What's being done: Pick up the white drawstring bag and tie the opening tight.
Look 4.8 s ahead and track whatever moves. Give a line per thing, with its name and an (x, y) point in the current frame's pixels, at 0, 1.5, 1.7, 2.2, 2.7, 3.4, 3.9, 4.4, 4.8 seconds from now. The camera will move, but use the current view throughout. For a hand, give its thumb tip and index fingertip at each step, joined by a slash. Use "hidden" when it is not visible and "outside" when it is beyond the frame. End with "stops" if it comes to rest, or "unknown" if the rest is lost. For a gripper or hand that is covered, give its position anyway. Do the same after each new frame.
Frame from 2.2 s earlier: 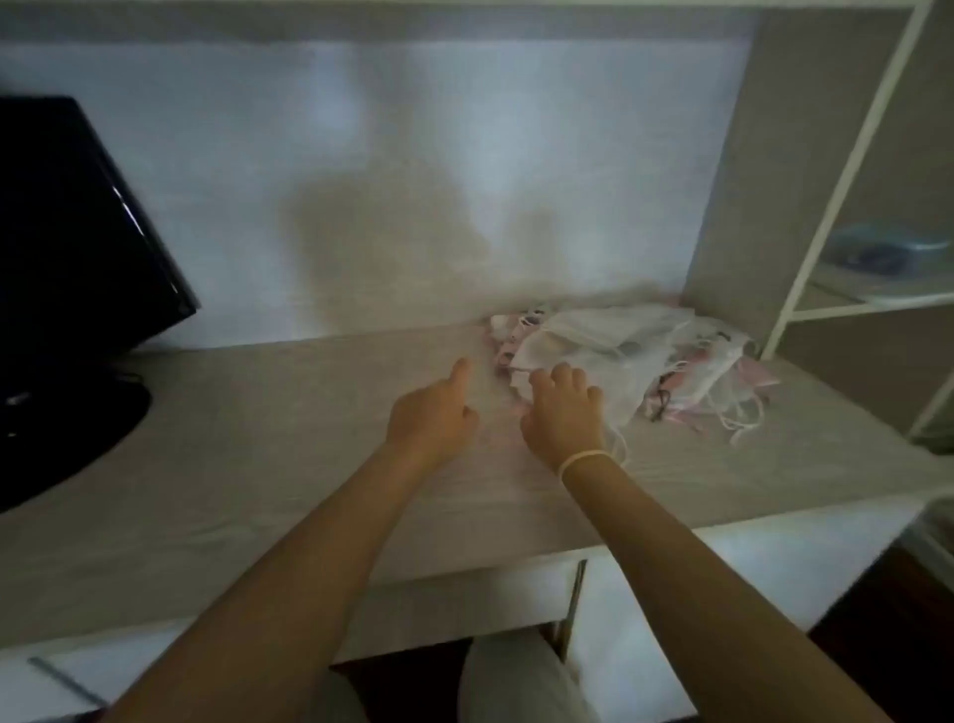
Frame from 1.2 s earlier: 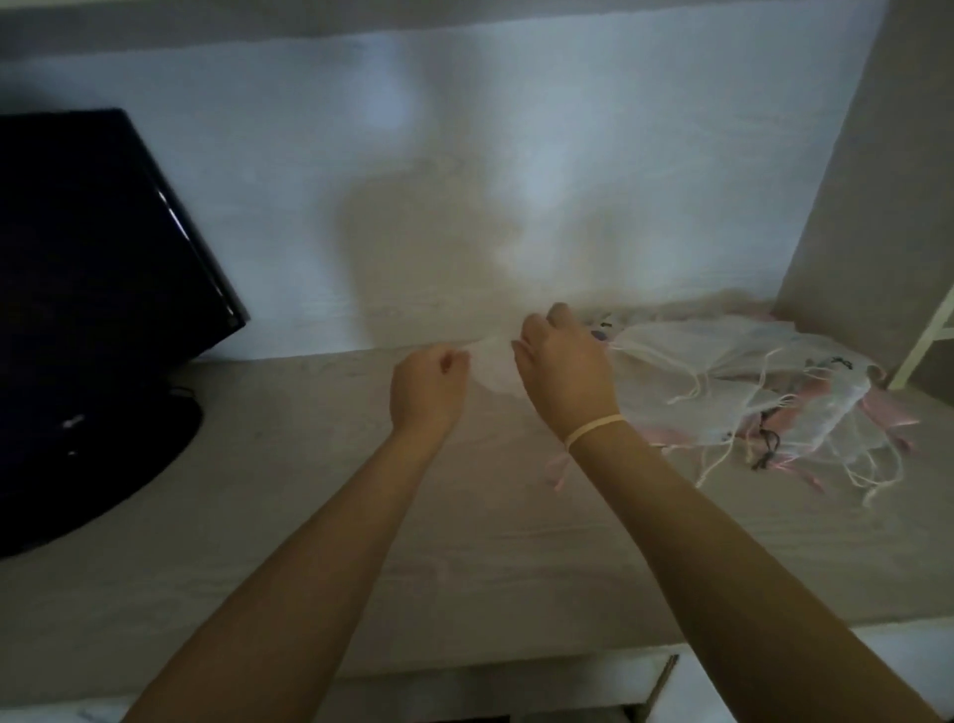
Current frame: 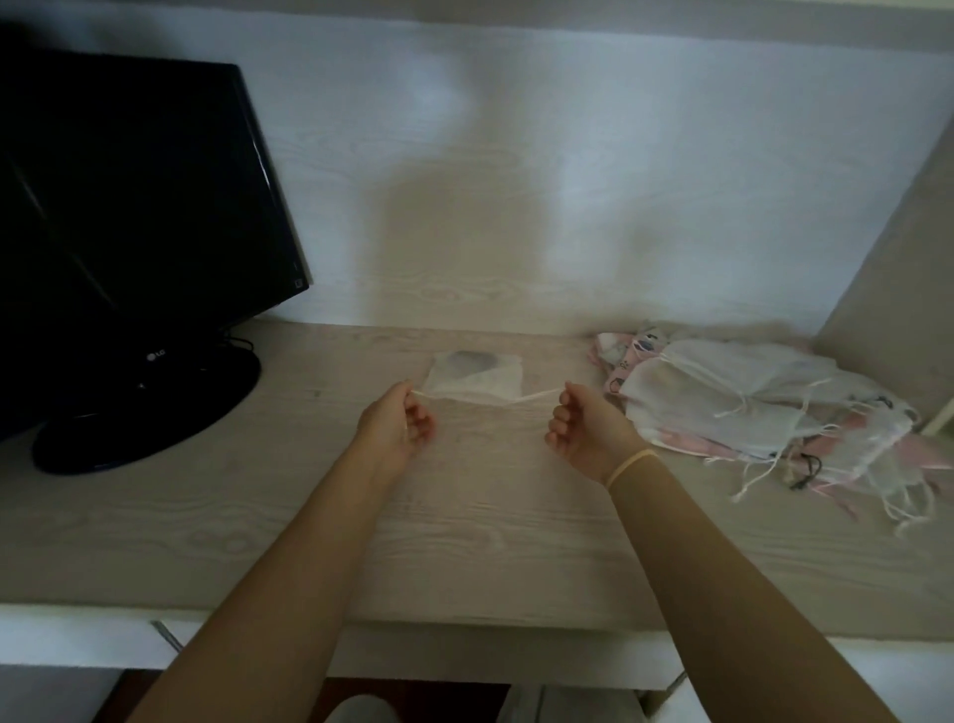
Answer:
white mesh drawstring bag with dark item inside: (474, 377) (510, 398) (514, 403) (535, 391) (517, 400) (532, 412) (529, 403) (523, 399) (529, 393)
left hand: (414, 383)/(409, 404) (474, 420)/(471, 431) (469, 421)/(475, 438) (524, 359)/(545, 371) (523, 428)/(526, 431) (512, 417)/(516, 431) (544, 431)/(542, 451) (527, 408)/(531, 421) (527, 409)/(531, 413)
right hand: (561, 387)/(566, 404) (550, 405)/(569, 423) (556, 418)/(575, 439) (498, 432)/(493, 437) (559, 349)/(543, 364) (541, 456)/(559, 470) (538, 380)/(526, 382) (540, 417)/(540, 414) (536, 414)/(536, 429)

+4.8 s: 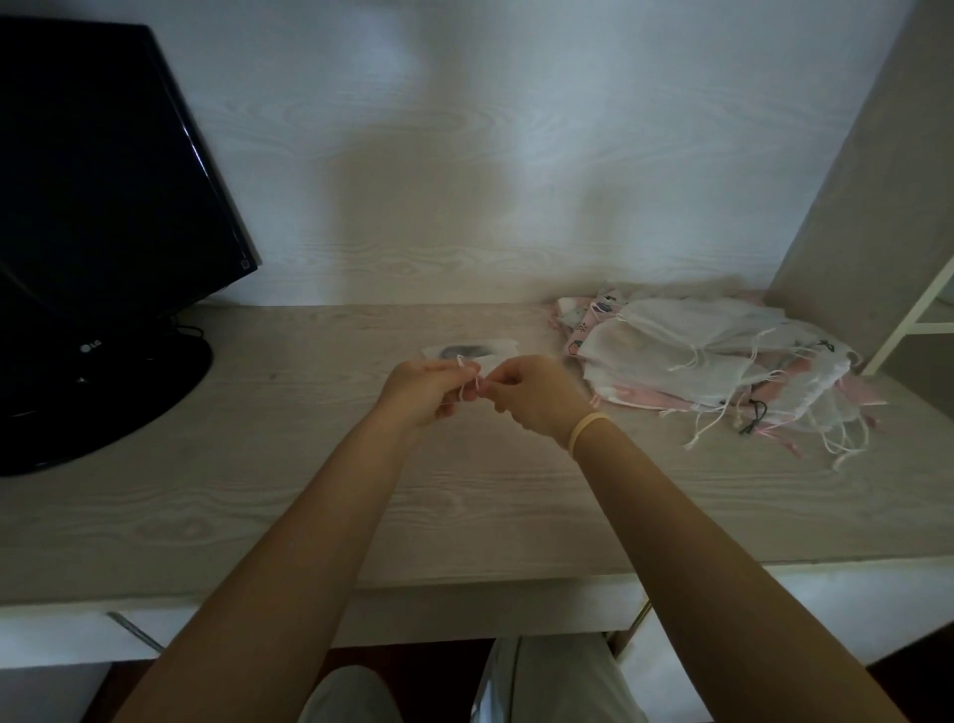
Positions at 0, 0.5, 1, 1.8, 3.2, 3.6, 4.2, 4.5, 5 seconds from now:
white mesh drawstring bag with dark item inside: (474, 358) (458, 347) (470, 370) (481, 344) (480, 343) (482, 348) (506, 346) (503, 349) (479, 350)
left hand: (474, 374)/(479, 378) (479, 385)/(479, 367) (469, 387)/(470, 373) (490, 369)/(491, 356) (476, 351)/(480, 359) (480, 355)/(484, 360) (498, 358)/(496, 351) (500, 377)/(501, 349) (488, 374)/(484, 357)
right hand: (482, 378)/(484, 393) (481, 381)/(473, 366) (464, 393)/(477, 402) (485, 374)/(496, 368) (476, 386)/(486, 382) (478, 387)/(487, 376) (503, 376)/(497, 389) (503, 377)/(498, 393) (492, 373)/(487, 353)

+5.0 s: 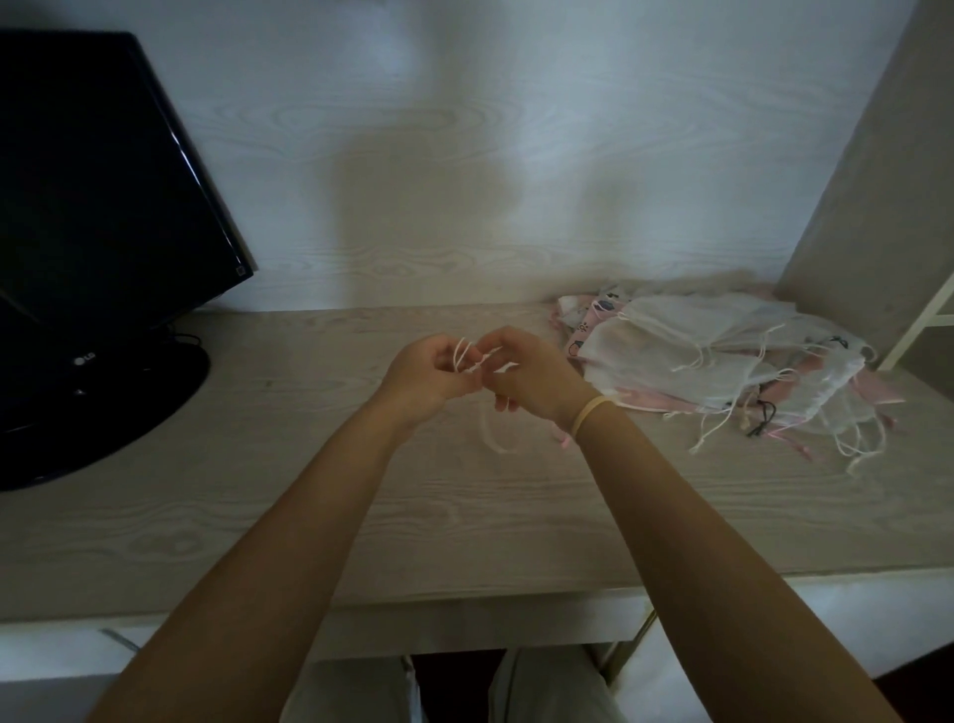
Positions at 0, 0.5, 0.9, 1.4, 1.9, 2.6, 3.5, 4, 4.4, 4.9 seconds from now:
white mesh drawstring bag with dark item inside: (471, 355) (466, 363) (472, 363) (481, 375) (470, 377) (458, 377) (472, 370) (475, 370) (483, 383) (466, 373)
left hand: (481, 379)/(477, 361) (471, 380)/(467, 368) (474, 378)/(472, 367) (465, 367)/(470, 365) (416, 364)/(431, 365) (426, 374)/(429, 392) (464, 362)/(479, 362) (480, 381)/(489, 381) (479, 386)/(489, 399) (457, 376)/(465, 390)
right hand: (485, 378)/(480, 357) (478, 391)/(462, 385) (482, 378)/(478, 382) (520, 333)/(537, 351) (504, 359)/(521, 377) (484, 384)/(494, 369) (484, 379)/(486, 378) (489, 369)/(501, 381) (482, 345)/(484, 307) (474, 386)/(470, 380)

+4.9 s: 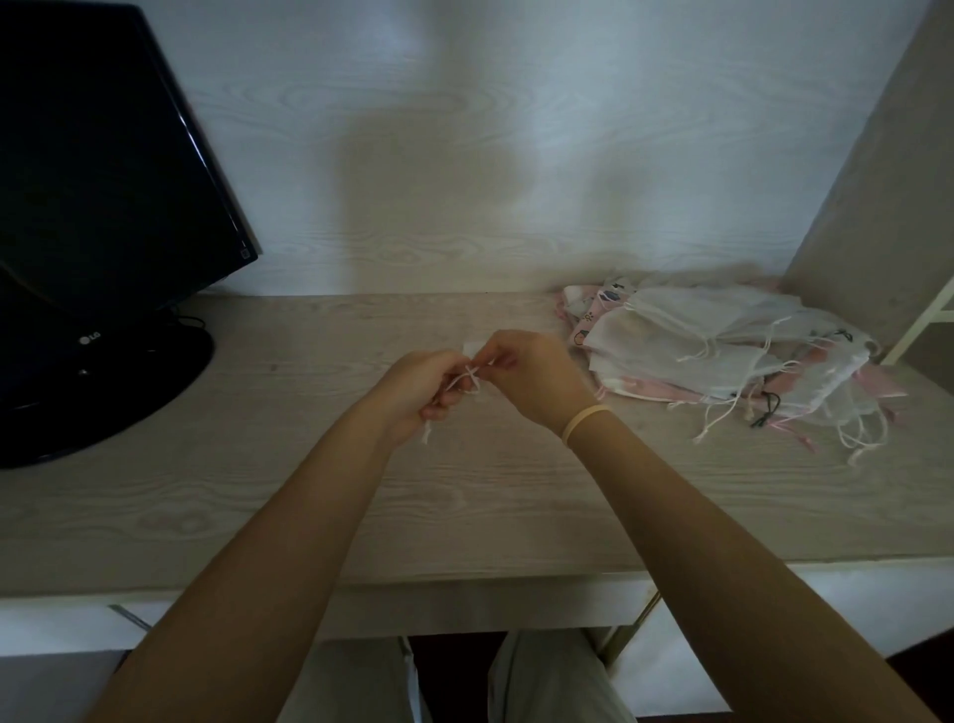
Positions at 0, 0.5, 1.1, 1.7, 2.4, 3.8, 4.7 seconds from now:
white mesh drawstring bag with dark item inside: (474, 359) (467, 356) (474, 353) (476, 350) (478, 353) (501, 352) (518, 380)
left hand: (464, 362)/(473, 375) (466, 358)/(466, 358) (483, 356)/(467, 363) (494, 379)/(471, 363) (481, 389)/(470, 378) (488, 383)/(484, 392) (520, 425)/(523, 398)
right hand: (482, 372)/(478, 366) (476, 376)/(487, 364) (479, 377)/(491, 366) (491, 370)/(487, 360) (499, 370)/(492, 369) (500, 374)/(494, 373) (534, 398)/(545, 387)

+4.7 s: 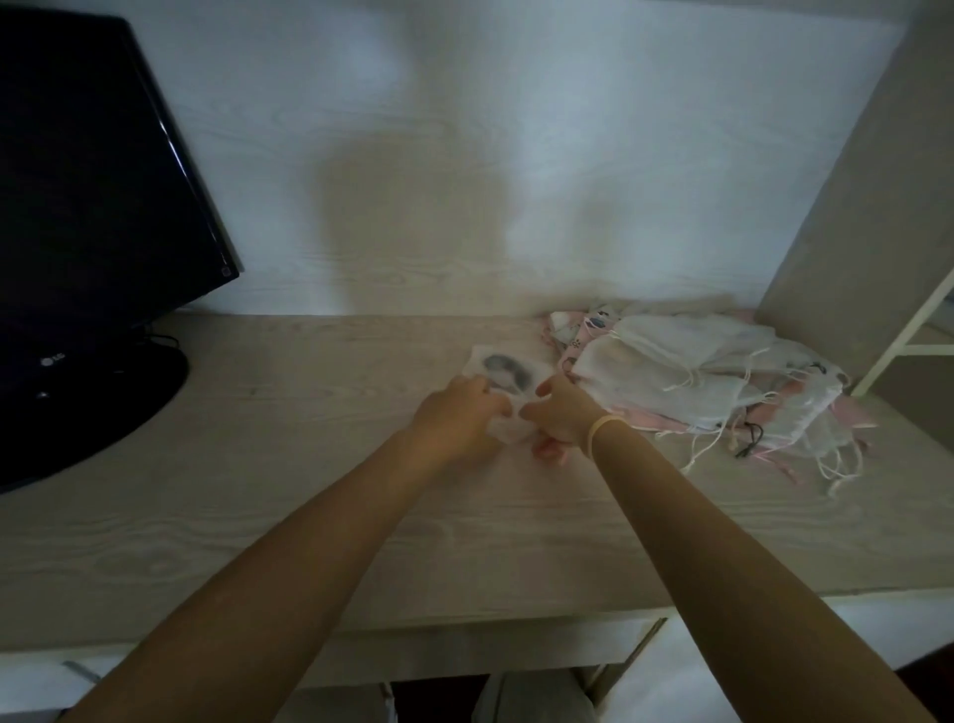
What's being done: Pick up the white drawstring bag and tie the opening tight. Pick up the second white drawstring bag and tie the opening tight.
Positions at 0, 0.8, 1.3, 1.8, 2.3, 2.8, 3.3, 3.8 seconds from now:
white mesh drawstring bag with dark item inside: (505, 386) (258, 327) stops
white mesh drawstring bag: (628, 374) (628, 374) (617, 361) (616, 358) (584, 351) (458, 358) (447, 340) (456, 336)
left hand: (508, 432)/(511, 404) (377, 358)/(376, 348) (578, 359)/(576, 367) (602, 363)/(597, 366) (586, 351)/(600, 377) (437, 357)/(450, 355) (423, 347)/(429, 359) (437, 339)/(442, 362)
right hand: (522, 405)/(533, 394) (421, 359)/(413, 348) (650, 379)/(647, 364) (629, 402)/(644, 379) (590, 361)/(580, 367) (489, 412)/(501, 380) (513, 381)/(507, 358) (533, 335)/(531, 350)

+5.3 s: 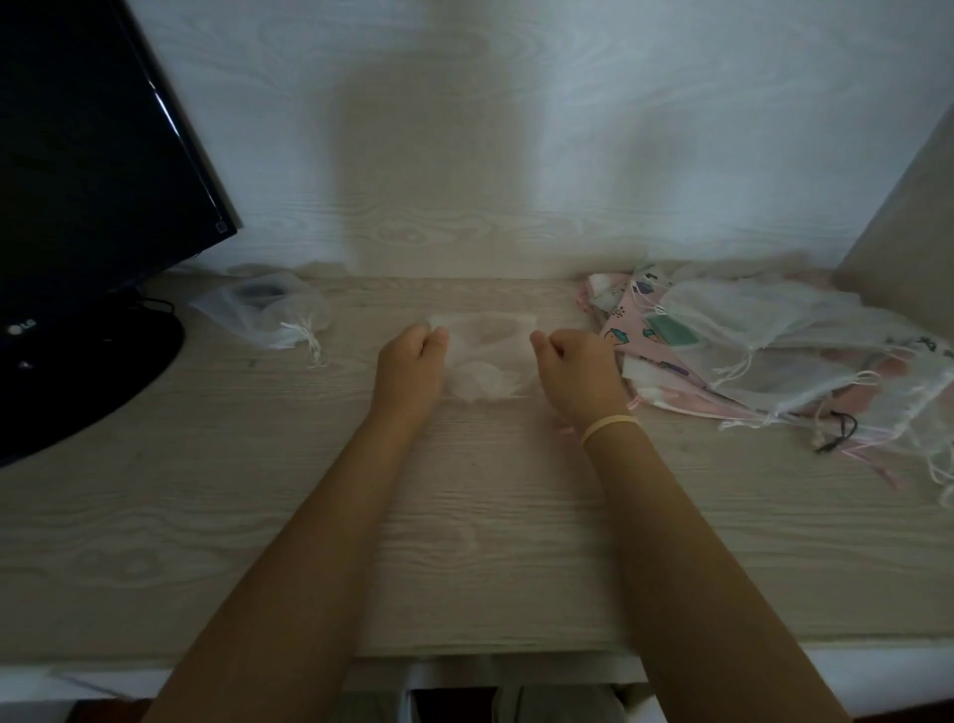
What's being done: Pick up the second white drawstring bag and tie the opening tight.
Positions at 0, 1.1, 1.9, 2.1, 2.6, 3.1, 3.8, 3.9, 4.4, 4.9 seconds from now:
white mesh drawstring bag: (486, 353) (495, 340) (469, 329) (476, 327) (453, 325) (457, 334) (462, 337) (462, 336) (475, 343) (478, 344)
left hand: (440, 328)/(430, 362) (496, 378)/(499, 351) (492, 340)/(487, 335) (493, 341)/(491, 326) (496, 342)/(501, 339) (507, 375)/(520, 376) (494, 354)/(502, 378) (492, 359)/(504, 381) (496, 342)/(508, 364) (479, 339)/(490, 362)
right hand: (538, 332)/(560, 368) (549, 307)/(533, 310) (505, 383)/(513, 395) (487, 366)/(500, 393) (493, 367)/(488, 391) (531, 307)/(515, 330) (500, 368)/(487, 347) (502, 371)/(483, 350) (522, 323)/(512, 322) (579, 330)/(561, 339)

